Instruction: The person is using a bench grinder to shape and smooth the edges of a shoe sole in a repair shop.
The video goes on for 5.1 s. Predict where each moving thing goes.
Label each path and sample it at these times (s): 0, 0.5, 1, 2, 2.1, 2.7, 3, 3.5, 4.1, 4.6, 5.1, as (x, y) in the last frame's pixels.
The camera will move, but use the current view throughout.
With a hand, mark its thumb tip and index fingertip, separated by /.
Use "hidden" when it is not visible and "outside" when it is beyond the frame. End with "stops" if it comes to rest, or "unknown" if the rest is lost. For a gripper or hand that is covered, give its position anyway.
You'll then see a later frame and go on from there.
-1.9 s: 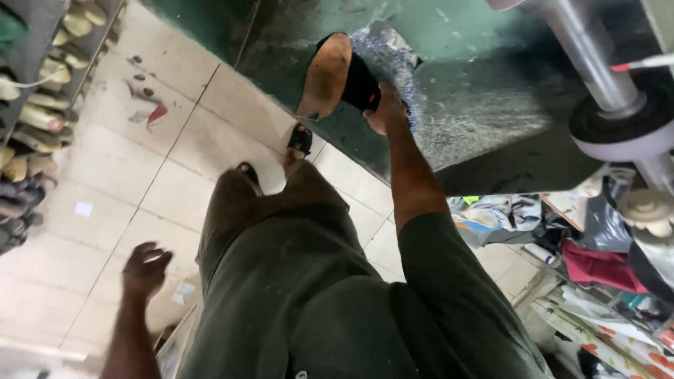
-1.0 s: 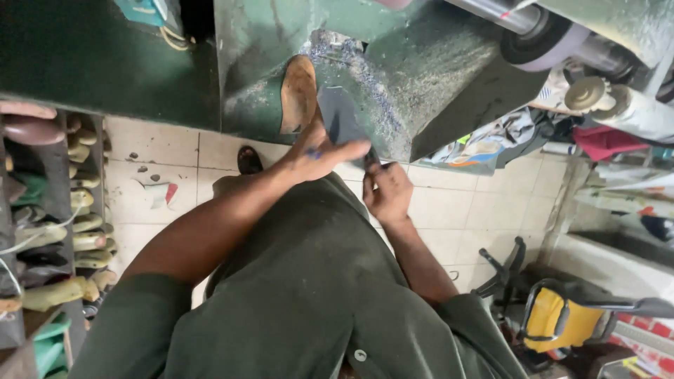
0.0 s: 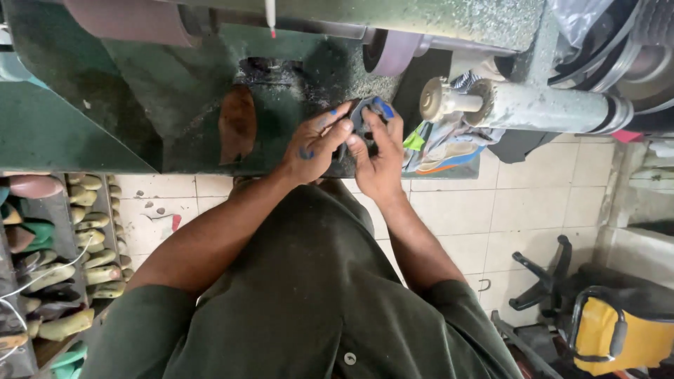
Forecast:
black rubber shoe sole: (356, 128) (362, 121) (362, 123) (363, 124) (363, 124) (366, 124) (360, 126) (358, 131) (358, 142) (367, 113) (361, 116)
left hand: (350, 123)/(350, 106) (359, 102)/(362, 78) (359, 98)/(359, 75) (363, 98)/(363, 74) (362, 97)/(361, 73) (365, 101)/(366, 78) (359, 100)/(362, 77) (365, 95)/(362, 74) (369, 82)/(364, 66) (360, 106)/(366, 79) (345, 101)/(348, 85)
right hand: (352, 137)/(364, 112) (369, 113)/(373, 86) (369, 109)/(372, 83) (372, 107)/(375, 83) (372, 105)/(375, 80) (374, 109)/(378, 83) (376, 105)/(378, 81) (375, 92)/(373, 75) (374, 81)/(365, 74) (371, 106)/(376, 85) (363, 119)/(387, 89)

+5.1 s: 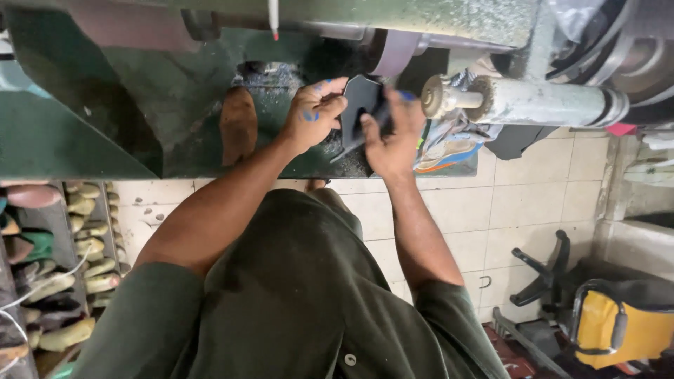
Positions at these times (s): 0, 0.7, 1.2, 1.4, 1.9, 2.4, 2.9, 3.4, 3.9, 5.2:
black rubber shoe sole: (361, 114) (332, 191) (327, 188) (326, 164) (353, 156) (366, 150) (336, 151) (336, 148) (356, 143) (388, 176)
tan leather sole piece: (238, 125) (235, 120) (277, 118) (303, 102) (325, 99) (339, 92) (310, 89) (254, 123) stops
left hand: (345, 99)/(347, 83) (248, 128)/(223, 129) (277, 136)/(271, 132) (298, 131)/(309, 128) (349, 125)/(340, 126) (364, 114)/(356, 106) (299, 98)/(298, 97) (349, 133)/(341, 106) (365, 115)/(360, 85) (382, 114)/(370, 85)
right hand: (364, 117)/(386, 86) (342, 196)/(348, 189) (343, 190)/(348, 179) (342, 153)/(346, 142) (354, 157)/(363, 126) (371, 146)/(384, 113) (346, 145)/(356, 130) (340, 151)/(353, 123) (339, 158)/(364, 103) (375, 155)/(379, 94)

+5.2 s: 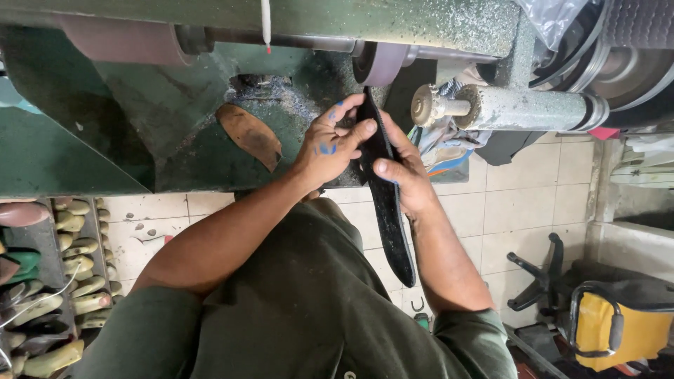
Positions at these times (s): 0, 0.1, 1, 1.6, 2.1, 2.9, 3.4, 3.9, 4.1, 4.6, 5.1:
black rubber shoe sole: (383, 184) (386, 187) (392, 177) (362, 162) (362, 164) (389, 180) (368, 167) (360, 162) (350, 159) (330, 138) (346, 133)
left hand: (375, 123)/(363, 96) (378, 126)/(365, 96) (376, 114)/(363, 90) (364, 137)/(361, 98) (364, 132)/(358, 96) (374, 107)/(358, 85) (368, 131)/(358, 94) (361, 136)/(353, 107) (348, 138)/(335, 104) (323, 131)/(321, 115) (340, 125)/(348, 106)
right hand: (370, 163)/(372, 104) (375, 165)/(376, 104) (385, 151)/(379, 104) (352, 190)/(369, 117) (352, 183)/(369, 114) (372, 138)/(370, 94) (357, 180)/(370, 108) (358, 196)/(372, 139) (355, 181)/(360, 148) (338, 159)/(352, 140) (354, 130)/(361, 106)

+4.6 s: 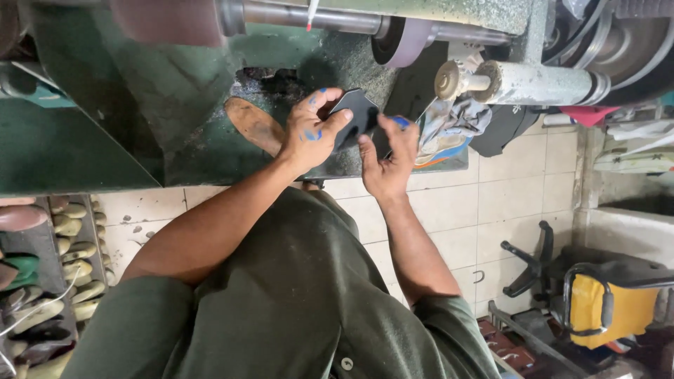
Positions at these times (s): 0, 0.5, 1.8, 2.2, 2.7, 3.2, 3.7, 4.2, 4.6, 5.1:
black rubber shoe sole: (353, 118) (369, 111) (371, 109) (369, 117) (358, 126) (356, 134) (352, 142) (352, 131) (343, 153) (354, 199)
left hand: (346, 111)/(343, 96) (363, 104)/(370, 86) (370, 95)/(372, 73) (371, 95)/(374, 74) (371, 84)/(369, 69) (370, 77)/(367, 67) (377, 67)/(374, 59) (361, 114)/(356, 89) (298, 136)/(297, 136) (266, 119)/(232, 124)
right hand: (364, 136)/(380, 115) (377, 109)/(384, 85) (380, 98)/(383, 76) (382, 98)/(385, 74) (379, 86)/(380, 71) (380, 82)/(380, 70) (383, 73)/(377, 72) (368, 111)/(379, 91) (353, 169)/(363, 158) (366, 214)/(375, 195)

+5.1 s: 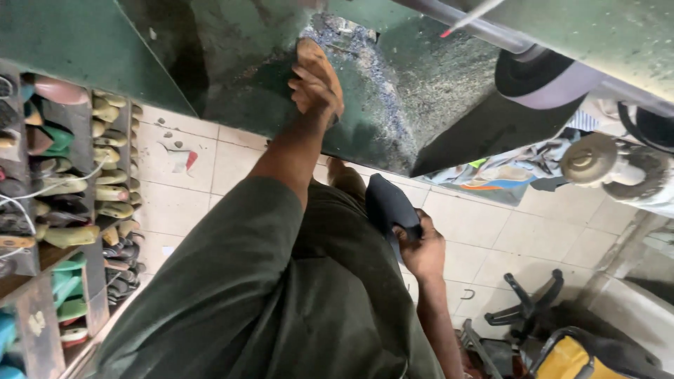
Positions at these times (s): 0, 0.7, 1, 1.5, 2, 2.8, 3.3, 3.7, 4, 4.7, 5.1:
black rubber shoe sole: (391, 207) (397, 154) (406, 163) (472, 172) (494, 171) (493, 163) (476, 161) (498, 170) (495, 169) (490, 163) (472, 160)
tan leather sole piece: (319, 74) (387, 89) (404, 101) (477, 112) (499, 112) (500, 98) (471, 87) (497, 108) (496, 106) (489, 99) (473, 90)
left hand: (329, 77)/(292, 70) (387, 124)/(385, 107) (413, 134)/(404, 130) (474, 159)/(492, 123) (510, 162)/(522, 132) (503, 174)/(517, 139) (472, 116)/(472, 107) (511, 151)/(527, 123) (511, 157)/(521, 130) (508, 155)/(515, 126) (465, 95)/(461, 114)
right hand: (397, 228)/(415, 212) (413, 157)/(426, 143) (421, 158)/(440, 146) (495, 150)/(521, 131) (524, 150)/(550, 131) (520, 157)/(552, 135) (499, 152)/(526, 123) (520, 154)/(550, 129) (527, 146)/(558, 123) (519, 147)/(554, 122) (491, 154)/(519, 124)

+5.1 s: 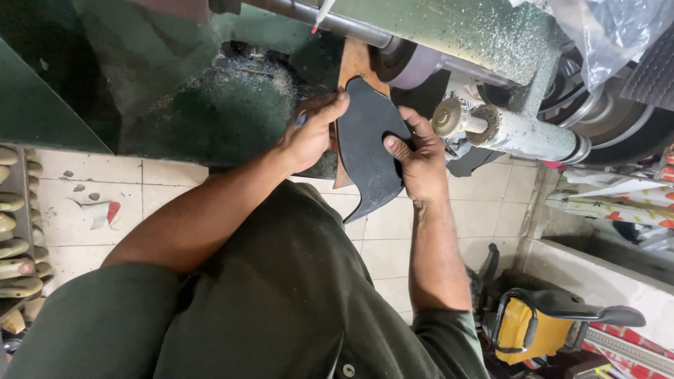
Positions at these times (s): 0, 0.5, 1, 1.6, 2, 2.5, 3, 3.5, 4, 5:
black rubber shoe sole: (372, 144) (377, 143) (394, 142) (399, 150) (384, 141) (396, 140) (369, 124) (406, 141) (407, 151) (410, 149)
tan leather sole piece: (350, 82) (345, 84) (358, 88) (365, 93) (353, 86) (365, 84) (329, 80) (359, 87) (361, 91) (373, 91)
left hand: (349, 89)/(353, 107) (357, 107)/(353, 102) (381, 121)/(375, 117) (402, 138)/(396, 127) (386, 126)/(366, 127) (395, 123)/(373, 122) (360, 115)/(352, 113) (392, 128)/(388, 120) (394, 136)/(388, 129) (395, 126)/(392, 115)
right hand: (386, 137)/(400, 110) (384, 132)/(399, 108) (407, 127)/(426, 102) (412, 133)/(429, 111) (399, 124)/(417, 103) (413, 118)/(433, 97) (340, 186)/(399, 118) (399, 191)/(427, 140) (391, 202)/(423, 155) (386, 187)/(426, 142)

